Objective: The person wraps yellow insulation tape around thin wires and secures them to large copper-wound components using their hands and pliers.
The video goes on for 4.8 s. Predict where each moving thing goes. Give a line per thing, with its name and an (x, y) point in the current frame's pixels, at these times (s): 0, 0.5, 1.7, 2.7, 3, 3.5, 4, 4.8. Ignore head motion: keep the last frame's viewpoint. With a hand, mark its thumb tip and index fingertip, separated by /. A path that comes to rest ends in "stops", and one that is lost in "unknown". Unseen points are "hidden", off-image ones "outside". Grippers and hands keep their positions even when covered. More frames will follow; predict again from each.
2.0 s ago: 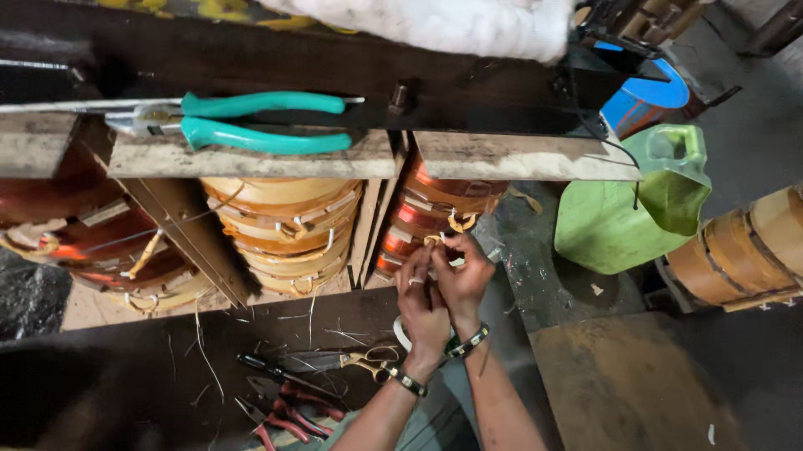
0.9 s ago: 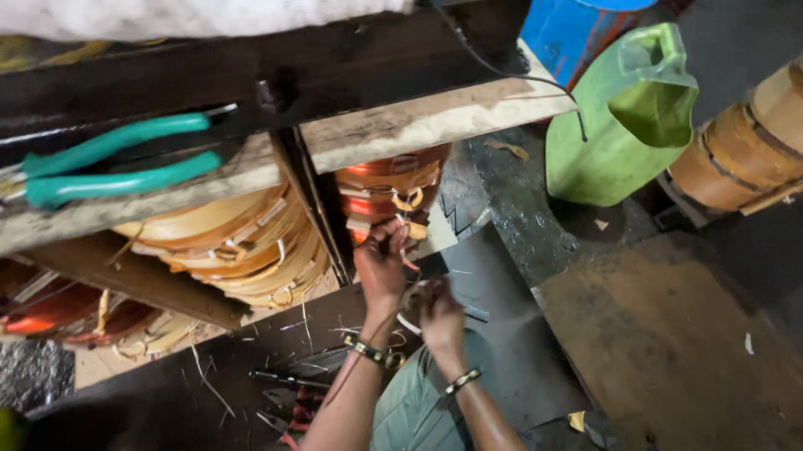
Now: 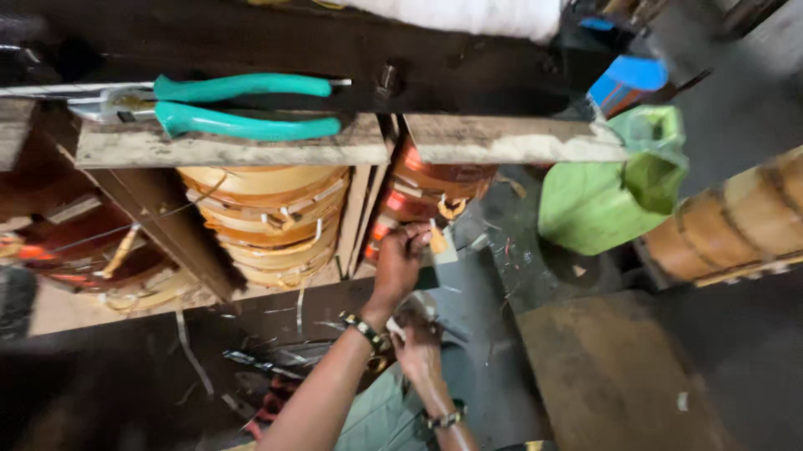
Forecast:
left hand: (426, 233)/(428, 226) (416, 237)/(428, 225) (426, 257)/(412, 232) (453, 278)/(422, 246) (449, 278)/(420, 249) (422, 237)/(418, 232) (412, 245)/(415, 236) outside
right hand: (394, 332)/(406, 316) (441, 260)/(424, 243) (427, 252)/(408, 236) (413, 242)/(395, 231) (418, 251)/(399, 238) (489, 262)/(490, 254) (443, 250)/(448, 230) (300, 350)/(295, 333)

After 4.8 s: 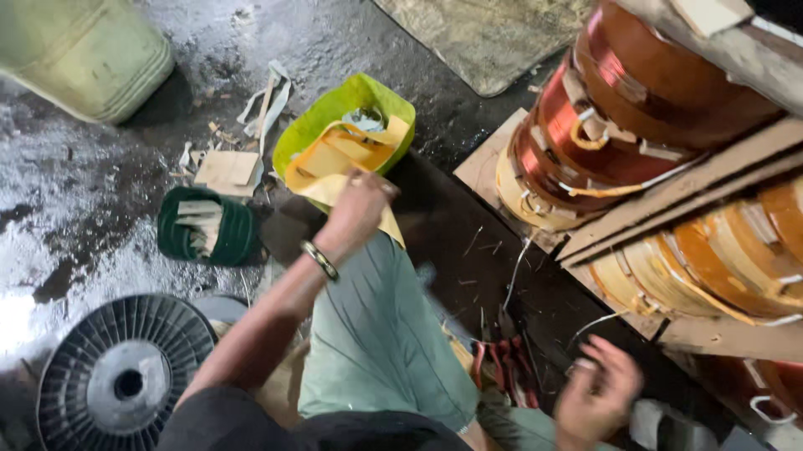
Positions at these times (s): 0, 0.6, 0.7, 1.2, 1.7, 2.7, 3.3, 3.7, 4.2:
folded yellow insulation strip: hidden (377, 209) (385, 209) (437, 201) (432, 216) (471, 227) (607, 404) outside outside
long yellow insulation paper tape: (336, 163) (341, 164) (341, 166) (351, 163) (345, 163) (352, 159) (374, 154) stops
left hand: (385, 208)/(398, 196) (376, 196)/(376, 188) (378, 197)/(382, 188) (374, 198)/(373, 195) (375, 199)/(380, 193) (368, 152)/(358, 127) (566, 353)/(552, 334) outside outside
right hand: (589, 360)/(602, 348) (421, 208)/(410, 208) (411, 210)/(407, 202) (476, 207)/(483, 194) (483, 213)/(486, 217) (522, 245)/(524, 243) outside outside outside

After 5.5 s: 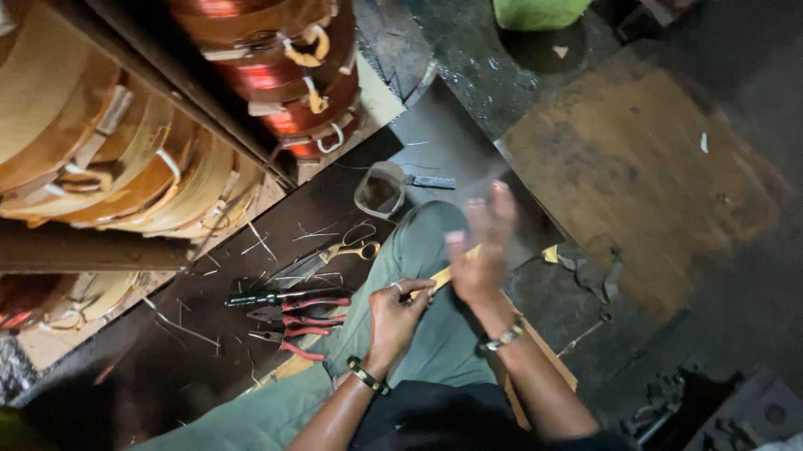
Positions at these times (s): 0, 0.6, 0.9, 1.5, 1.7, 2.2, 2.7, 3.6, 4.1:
folded yellow insulation strip: (442, 277) (335, 291) (235, 326) (249, 329) (278, 339) (320, 291) (342, 269) (391, 191) (351, 188)
left hand: (426, 292)/(429, 284) (303, 343)/(305, 331) (211, 366)/(228, 342) (237, 337)/(246, 323) (250, 301)/(256, 284) (298, 246)/(302, 233) (318, 223)/(321, 210) (325, 166)/(311, 155) (309, 143)/(304, 130)
right hand: (457, 232)/(473, 204) (404, 211)/(411, 176) (361, 211)/(374, 202) (354, 220)/(354, 197) (356, 221)/(357, 195) (358, 247)/(346, 224) (363, 219)/(338, 201) (375, 158)/(366, 158) (334, 153)/(323, 153)

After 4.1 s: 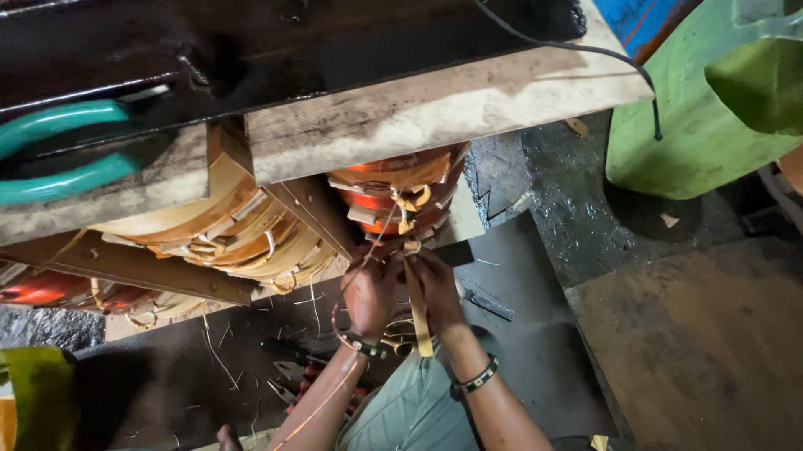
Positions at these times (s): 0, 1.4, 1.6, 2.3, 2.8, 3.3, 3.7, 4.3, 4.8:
folded yellow insulation strip: (417, 301) (413, 256) (415, 259) (421, 267) (421, 263) (413, 235) (399, 248) (410, 261) (421, 283)
left hand: (394, 255)/(394, 242) (401, 273)/(403, 262) (411, 269)/(405, 259) (413, 276)/(410, 257) (403, 258)/(395, 254) (415, 264)/(406, 258) (411, 276)/(402, 263) (420, 279)/(413, 272) (403, 262)/(407, 258)
right hand: (413, 260)/(404, 255) (421, 253)/(412, 253) (419, 255)/(413, 251) (424, 262)/(427, 259) (426, 262)/(413, 255) (419, 263)/(399, 259) (415, 256)/(405, 251) (413, 253)/(412, 247) (424, 257)/(415, 249)

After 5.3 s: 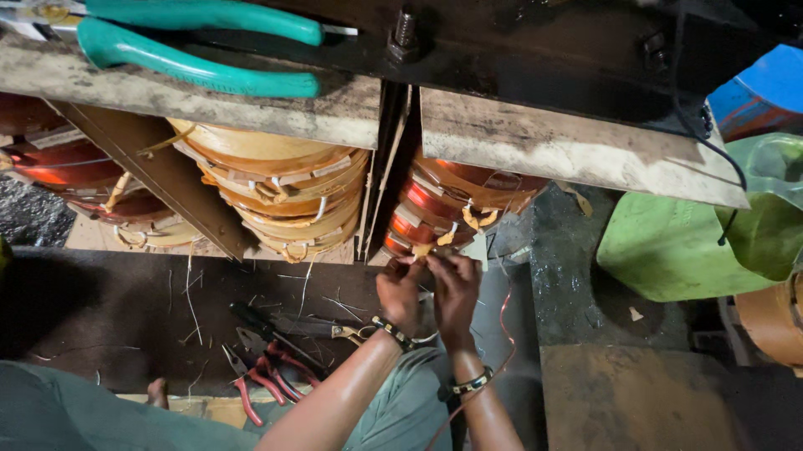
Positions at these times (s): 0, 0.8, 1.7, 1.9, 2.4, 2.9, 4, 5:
folded yellow insulation strip: (422, 252) (439, 257) (426, 261) (418, 257) (426, 310) (421, 279) (422, 258) (429, 270)
left hand: (419, 265)/(416, 264) (413, 267)/(407, 262) (414, 286)/(412, 273) (415, 286)/(413, 272) (425, 285)/(418, 283) (415, 277)/(416, 267) (406, 282)/(405, 270) (418, 270)/(420, 260)
right hand: (434, 273)/(431, 258) (433, 282)/(424, 262) (425, 273)/(421, 264) (428, 275)/(421, 267) (440, 288)/(428, 269) (431, 277)/(429, 271) (412, 273)/(406, 271) (428, 277)/(433, 270)

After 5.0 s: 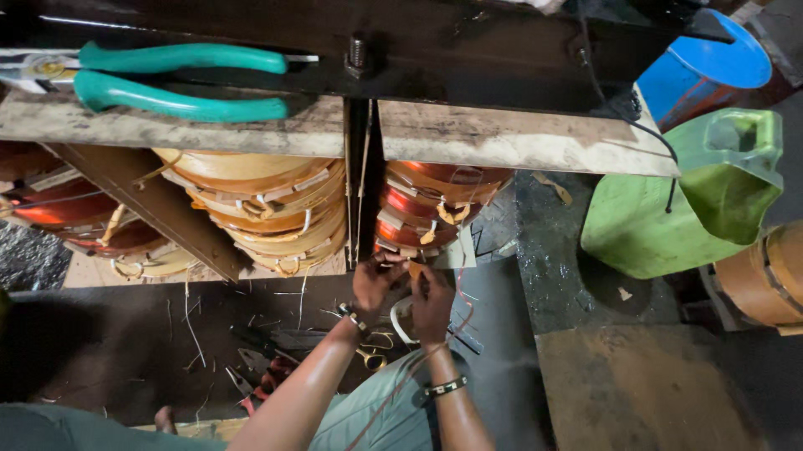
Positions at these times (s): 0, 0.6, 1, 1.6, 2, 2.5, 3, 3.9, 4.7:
folded yellow insulation strip: (415, 268) (425, 258) (405, 253) (406, 259) (408, 268) (408, 264) (418, 257) (410, 261) (409, 270)
left hand: (405, 269)/(405, 259) (402, 264)/(397, 256) (393, 267)/(400, 257) (395, 265)/(391, 260) (393, 262)/(396, 258) (404, 264)/(400, 258) (402, 263)/(397, 260) (387, 276)/(392, 265) (387, 262)/(388, 256)
right hand: (414, 274)/(419, 267) (403, 280)/(411, 256) (403, 267)/(404, 255) (401, 282)/(408, 261) (409, 275)/(411, 255) (418, 272)/(426, 273) (397, 277)/(416, 265) (408, 285)/(404, 270) (406, 281)/(405, 278)

